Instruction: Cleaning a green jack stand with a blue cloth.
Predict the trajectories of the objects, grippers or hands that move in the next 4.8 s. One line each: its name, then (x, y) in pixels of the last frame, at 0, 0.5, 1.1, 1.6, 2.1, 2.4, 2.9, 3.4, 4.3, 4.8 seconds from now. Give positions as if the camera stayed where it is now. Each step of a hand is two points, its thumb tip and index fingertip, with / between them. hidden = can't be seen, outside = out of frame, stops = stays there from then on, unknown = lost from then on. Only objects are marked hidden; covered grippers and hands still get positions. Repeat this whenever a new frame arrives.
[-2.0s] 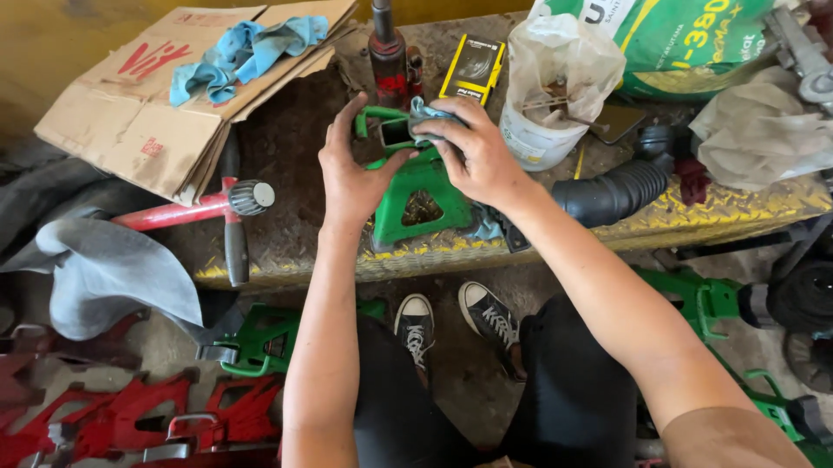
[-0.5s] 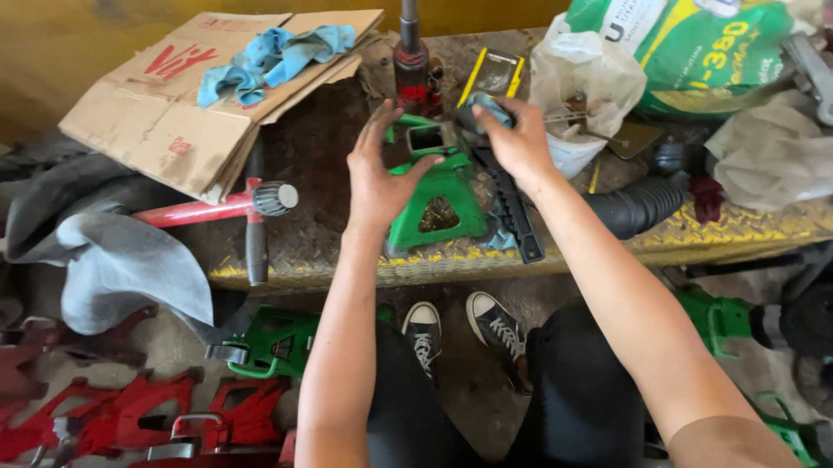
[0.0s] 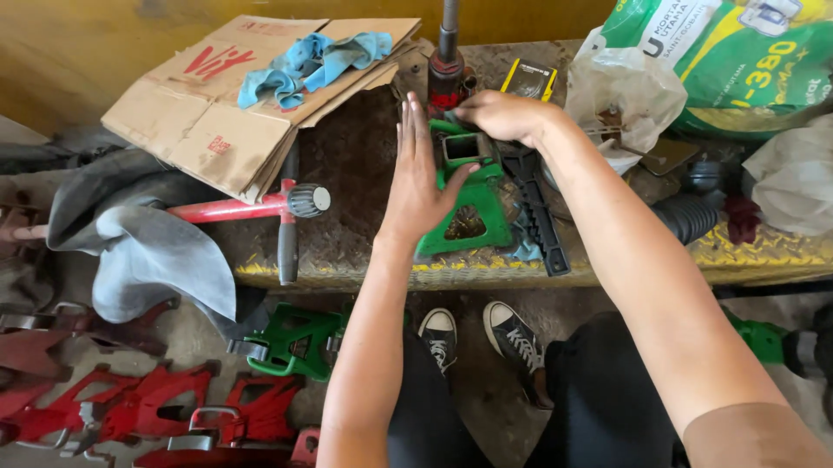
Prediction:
small blue cloth: (456, 117) (452, 112) (430, 103) (479, 104) (512, 175) (513, 173) (510, 175) (510, 187) (513, 184) (525, 146)
left hand: (476, 166)/(413, 102) (497, 172)/(400, 100) (493, 164)/(376, 110) (486, 169)/(401, 99) (487, 166)/(450, 125) (483, 171)/(438, 132) (478, 177)/(438, 138) (480, 180)/(444, 141) (484, 190)/(421, 134) (486, 193)/(432, 148)
right hand: (456, 112)/(453, 114) (469, 124)/(455, 112) (426, 110)/(427, 101) (472, 107)/(471, 92) (504, 172)/(506, 162) (503, 170)/(505, 161) (503, 171)/(507, 161) (502, 186)/(505, 181) (505, 181)/(508, 175) (527, 144)/(534, 136)

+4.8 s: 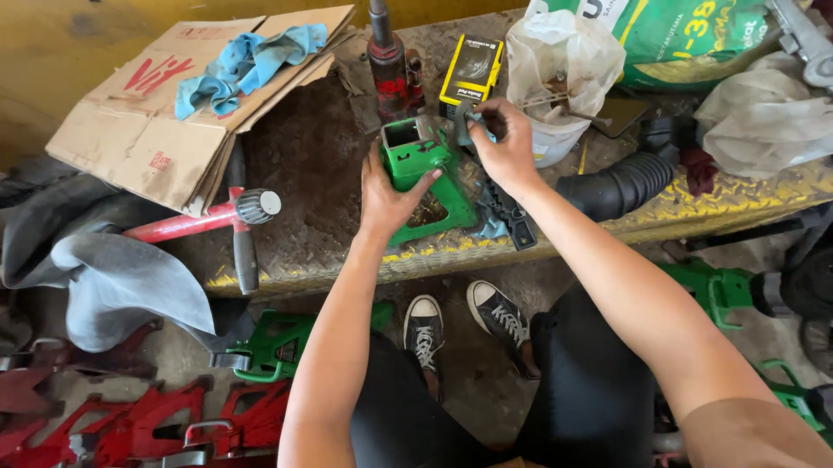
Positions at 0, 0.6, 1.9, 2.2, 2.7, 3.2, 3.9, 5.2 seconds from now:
green jack stand: (423, 182) (424, 183) (419, 189) (416, 182) (423, 181) (427, 179) (426, 185) (420, 164)
small blue cloth: (469, 125) (463, 162) (424, 167) (410, 187) (412, 185) (441, 179) (460, 137) (470, 142)
left hand: (435, 177)/(376, 138) (434, 182)/(389, 133) (423, 202)/(387, 131) (416, 192)/(379, 127) (418, 194)/(386, 131) (428, 180)/(376, 117) (448, 155)/(413, 124) (333, 155)/(367, 144)
right hand: (470, 123)/(475, 114) (455, 161)/(458, 151) (435, 185)/(429, 171) (424, 206)/(409, 193) (427, 205)/(414, 192) (445, 197)/(442, 185) (456, 133)/(449, 117) (455, 145)/(455, 130)

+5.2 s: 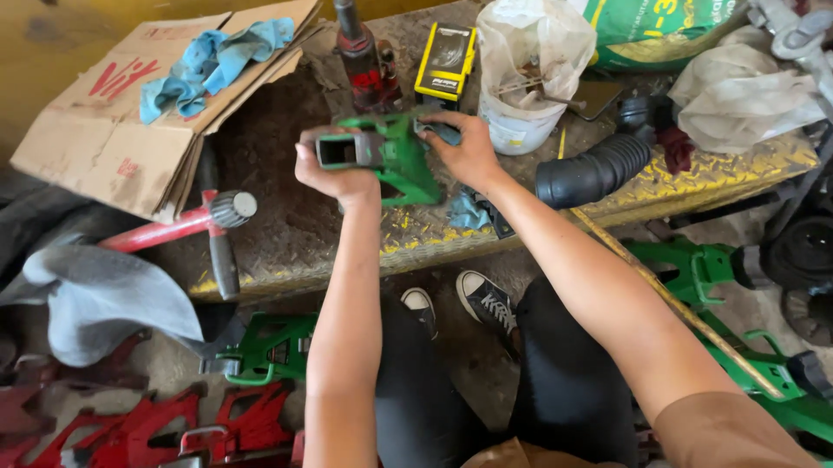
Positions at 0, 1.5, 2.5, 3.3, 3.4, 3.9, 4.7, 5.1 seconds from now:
green jack stand: (388, 156) (392, 235) (390, 241) (382, 233) (383, 234) (383, 229) (389, 229) (383, 233)
small blue cloth: (439, 131) (414, 146) (401, 257) (393, 222) (406, 174) (411, 151) (323, 196) (306, 176)
left hand: (295, 150)/(331, 137) (388, 283)/(420, 279) (381, 277)/(405, 277) (377, 254)/(409, 263) (381, 254)/(400, 266) (380, 249)/(410, 260) (380, 263)/(409, 263) (382, 269)/(416, 271)
right hand: (423, 135)/(423, 120) (423, 168)/(414, 149) (429, 259)/(406, 266) (405, 236)/(387, 221) (412, 196)/(406, 176) (408, 168)/(410, 150) (348, 214)/(319, 203) (330, 193)/(297, 175)

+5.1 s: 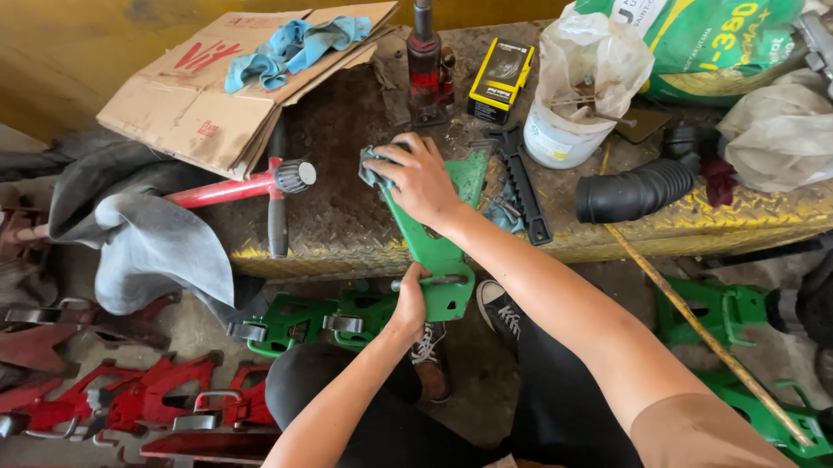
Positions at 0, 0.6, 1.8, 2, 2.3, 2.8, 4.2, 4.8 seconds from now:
small blue cloth: (375, 166) (420, 255) (458, 206) (426, 259) (448, 221) (460, 148) (394, 199) (459, 224)
left hand: (426, 265)/(457, 272) (422, 267)/(451, 274) (424, 264)/(452, 271) (412, 264)/(444, 276) (416, 258)/(450, 267) (422, 259)/(455, 274) (428, 263)/(445, 266) (443, 289)/(439, 266)
right hand: (393, 185)/(368, 164) (426, 267)/(412, 262) (464, 223)/(459, 202) (434, 273)/(422, 255) (458, 238)/(447, 228) (459, 160)/(462, 145) (417, 215)/(394, 197) (476, 232)/(457, 215)

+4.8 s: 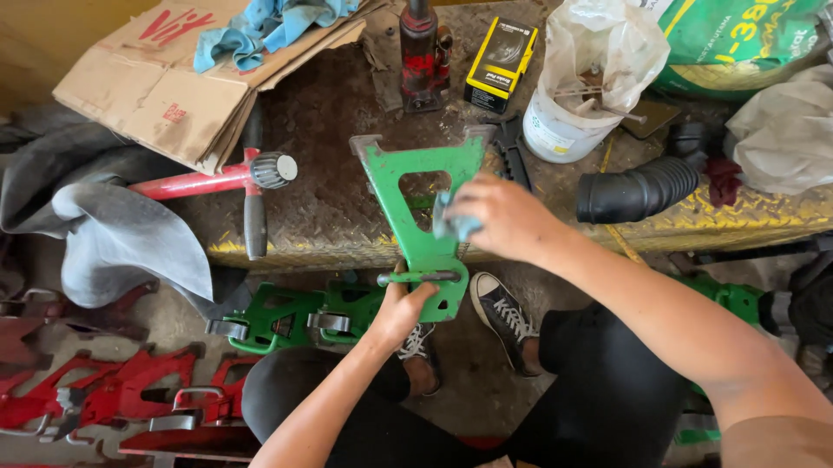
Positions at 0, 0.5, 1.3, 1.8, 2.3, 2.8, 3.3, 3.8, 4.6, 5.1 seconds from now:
green jack stand: (424, 224) (424, 219) (419, 218) (421, 213) (419, 188) (431, 178) (424, 161) stops
small blue cloth: (452, 218) (450, 257) (412, 227) (412, 207) (451, 220) (449, 198) (447, 160) (446, 158) (415, 176) (407, 178)
left hand: (434, 285)/(429, 259) (433, 273)/(429, 258) (439, 272)/(434, 261) (445, 267)/(444, 254) (417, 250)/(424, 238) (421, 203)/(449, 214) (440, 176)/(423, 184) (421, 173)/(377, 180) (395, 187)/(382, 189) (379, 201)/(400, 177)
right hand: (470, 227)/(450, 209) (462, 263)/(441, 255) (428, 229)/(401, 225) (430, 212)/(399, 204) (461, 234)/(444, 221) (436, 221)/(438, 202) (429, 173)/(435, 158) (429, 183)/(429, 155) (424, 194)/(403, 167) (404, 193)/(380, 169)

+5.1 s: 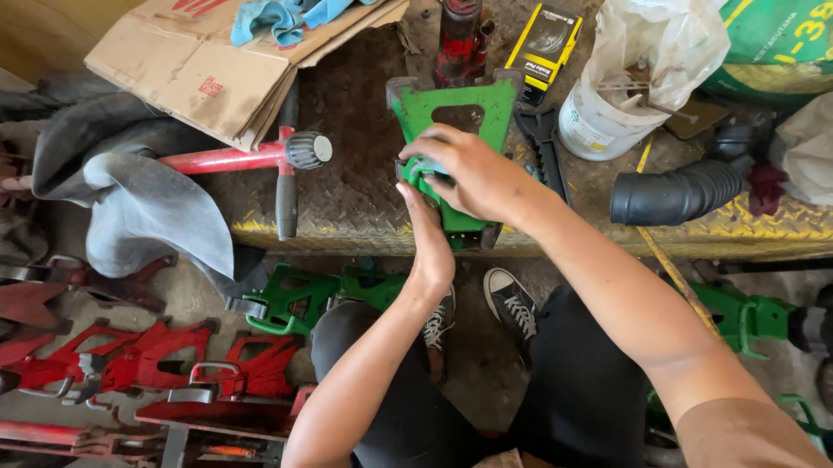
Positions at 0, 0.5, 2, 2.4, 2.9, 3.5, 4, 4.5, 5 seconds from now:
small blue cloth: (432, 169) (483, 167) (468, 172) (456, 165) (458, 170) (464, 164) (456, 172) stops
left hand: (401, 191)/(422, 167) (405, 178)/(448, 163) (434, 171)/(401, 171) (455, 180)/(403, 166) (425, 165)/(393, 142) (457, 163)/(461, 146) (445, 185)/(468, 149) (452, 176)/(458, 148) (448, 188)/(458, 147)
right hand: (428, 184)/(405, 158) (471, 188)/(460, 156) (463, 182)/(468, 153) (459, 173)/(464, 144) (449, 181)/(452, 153) (445, 188)/(453, 141) (442, 178)/(452, 116) (447, 142)/(456, 118) (468, 109)/(461, 120)

